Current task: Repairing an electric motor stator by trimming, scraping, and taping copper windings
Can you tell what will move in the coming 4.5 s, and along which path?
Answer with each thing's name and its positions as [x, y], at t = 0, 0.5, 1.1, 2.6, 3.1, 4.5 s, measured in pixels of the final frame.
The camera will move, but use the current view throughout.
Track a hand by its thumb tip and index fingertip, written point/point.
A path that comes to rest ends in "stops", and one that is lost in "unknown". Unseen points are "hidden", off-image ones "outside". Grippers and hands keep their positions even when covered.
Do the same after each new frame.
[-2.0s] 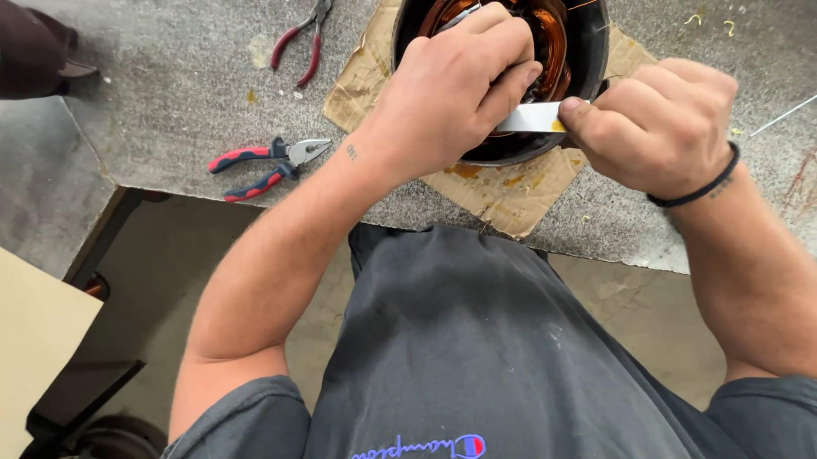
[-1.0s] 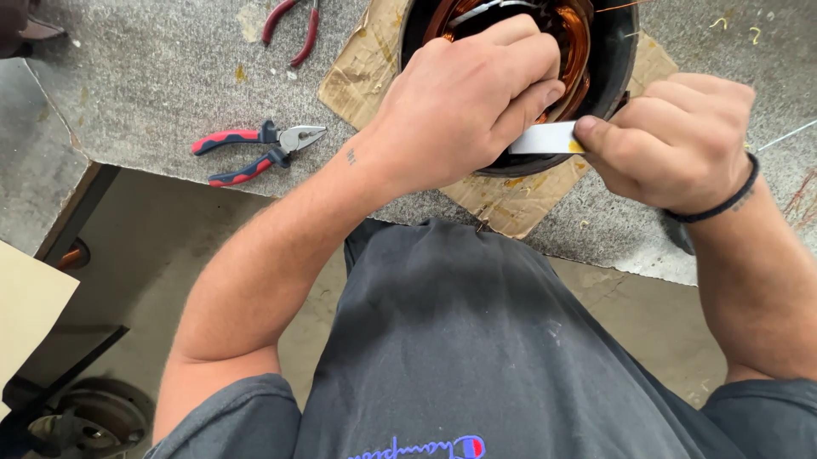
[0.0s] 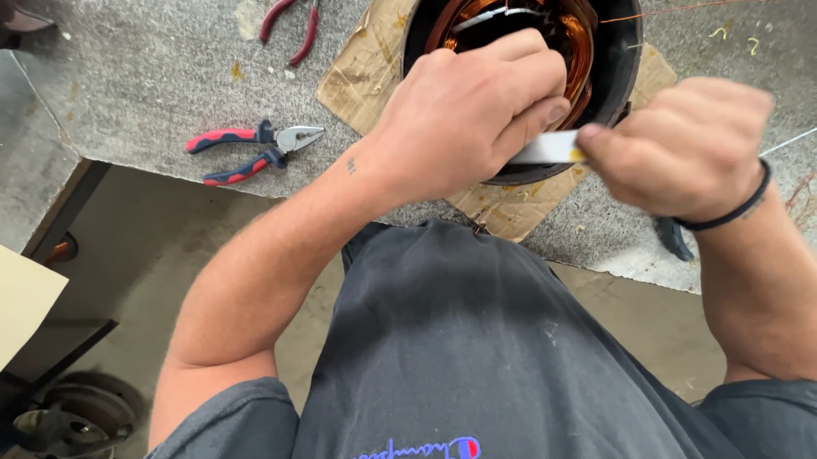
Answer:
right hand: [582, 131]/[606, 152] [589, 133]/[601, 153] [594, 123]/[612, 145] [600, 130]/[616, 153] [588, 133]/[615, 157] [593, 130]/[619, 156]

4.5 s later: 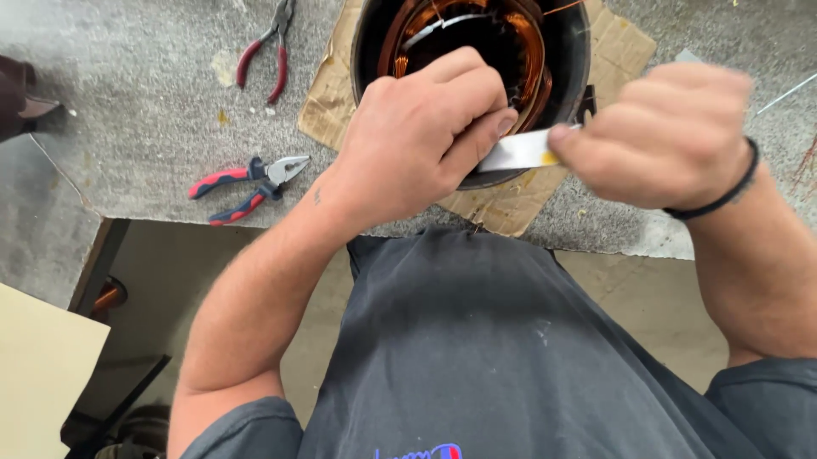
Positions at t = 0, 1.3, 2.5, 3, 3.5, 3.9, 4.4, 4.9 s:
flat metal scraper blade: [529, 150] [515, 164] [510, 172] [643, 234] hidden hidden hidden hidden
left hand: [507, 112]/[482, 124] [500, 141]/[481, 138] [495, 142]/[474, 141] [521, 161]/[506, 149] [501, 184]/[513, 173] [495, 168]/[490, 183] [493, 187]/[499, 176] [494, 176]/[502, 166]
right hand: [548, 126]/[580, 146] [520, 194]/[525, 146] [515, 207]/[520, 156] [643, 241]/[637, 220] [603, 86]/[636, 92] [514, 117]/[558, 124] [492, 145]/[536, 126] [487, 112]/[522, 117]

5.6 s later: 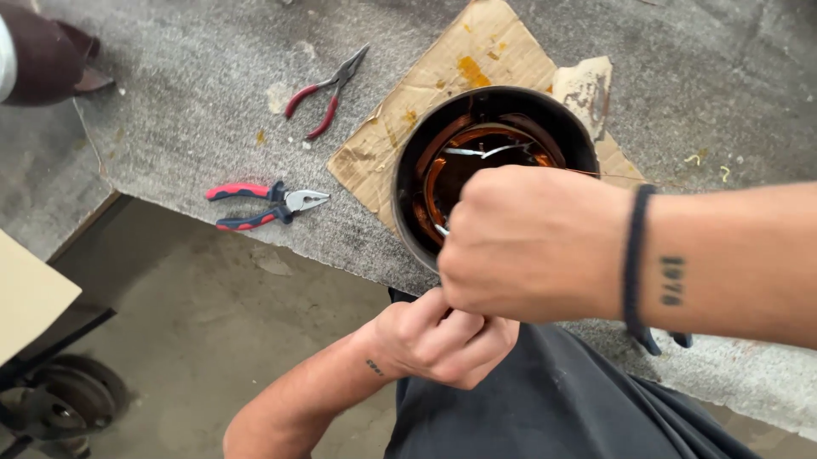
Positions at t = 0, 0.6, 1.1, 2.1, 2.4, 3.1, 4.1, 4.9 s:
left hand: [498, 326]/[496, 316] [506, 302]/[514, 289] [515, 285]/[520, 282] [511, 272]/[515, 287] [516, 266]/[518, 279] [517, 270]/[519, 285] [521, 286]/[516, 276] [487, 252]/[479, 250]
right hand: [482, 268]/[529, 288] [471, 244]/[492, 259] [455, 241]/[483, 253] [447, 240]/[466, 245] [466, 241]/[464, 245] [471, 230]/[478, 236] [513, 329]/[538, 277] [490, 324]/[522, 287]

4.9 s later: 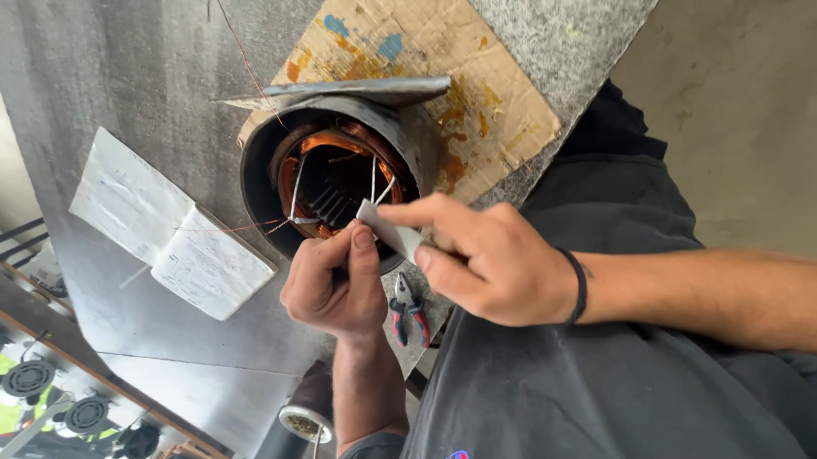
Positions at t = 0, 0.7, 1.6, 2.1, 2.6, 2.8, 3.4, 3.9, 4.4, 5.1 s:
flat metal scraper blade: [393, 232] [392, 228] [384, 225] [408, 204] [408, 205] [412, 201] [417, 209] [414, 220] [416, 211] [406, 222]
right hand: [420, 246]/[386, 206] [418, 248]/[384, 206] [411, 247]/[380, 206] [425, 223]/[401, 178] [423, 220]/[406, 198] [423, 216]/[410, 203] [427, 234]/[417, 236] [428, 249]/[424, 261] [437, 239]/[432, 253] [426, 251]/[425, 268]

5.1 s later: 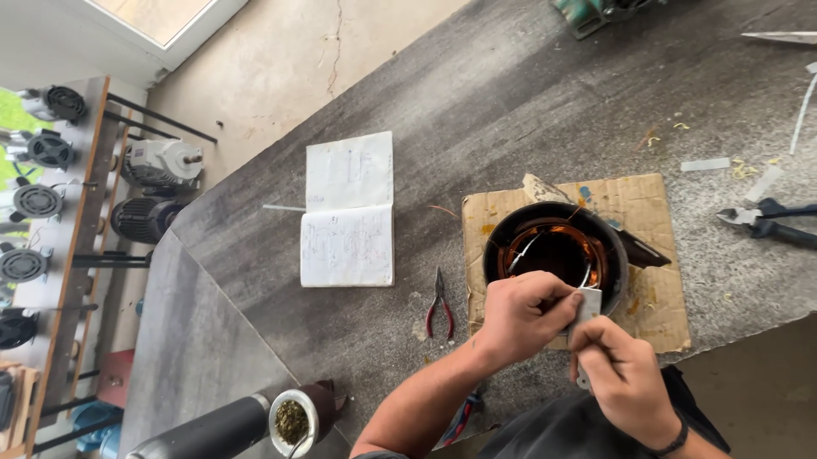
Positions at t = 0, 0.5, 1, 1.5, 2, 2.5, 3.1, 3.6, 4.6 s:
flat metal scraper blade: [586, 316] [706, 314] [644, 302] [649, 306] [614, 299] [614, 298] [626, 288] [597, 296] [620, 300]
left hand: [578, 294]/[573, 301] [592, 296]/[599, 299] [592, 294]/[590, 274] [596, 285]/[585, 291] [605, 271]/[600, 290] [604, 277]/[600, 290] [599, 294]/[600, 298] [589, 309]/[596, 311] [588, 309]/[598, 308]
right hand: [584, 345]/[574, 355] [693, 334]/[688, 310] [649, 322]/[640, 287] [674, 328]/[645, 280] [631, 310]/[600, 271] [632, 310]/[601, 270] [653, 296]/[625, 277] [619, 292]/[597, 281] [637, 315]/[604, 291]

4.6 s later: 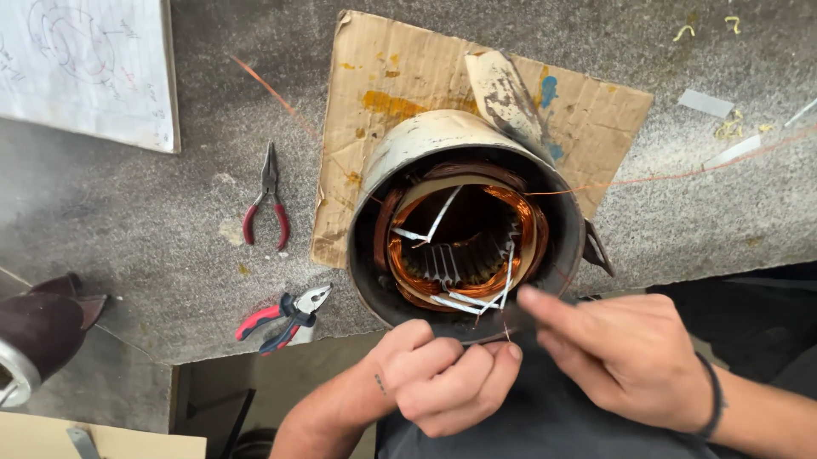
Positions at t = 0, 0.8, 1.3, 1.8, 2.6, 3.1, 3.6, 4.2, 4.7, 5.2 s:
flat metal scraper blade: [536, 319] [521, 316] [517, 336] [561, 366] [513, 323] [524, 329] [519, 330] [509, 327] [507, 326] [503, 321]
left hand: [498, 352]/[511, 350] [507, 350]/[519, 348] [501, 356]/[517, 351] [530, 380]/[528, 351] [551, 335]/[543, 343] [546, 331]/[535, 336] [545, 329]/[536, 336] [543, 331]/[534, 339] [538, 331]/[526, 336] [539, 333]/[527, 339]
right hand: [547, 344]/[522, 302] [540, 336]/[522, 295] [541, 345]/[524, 303] [570, 392]/[553, 343] [518, 328]/[534, 366] [536, 339]/[535, 372] [531, 337]/[539, 373] [522, 331]/[539, 371] [517, 334]/[536, 371] [510, 330]/[536, 367]

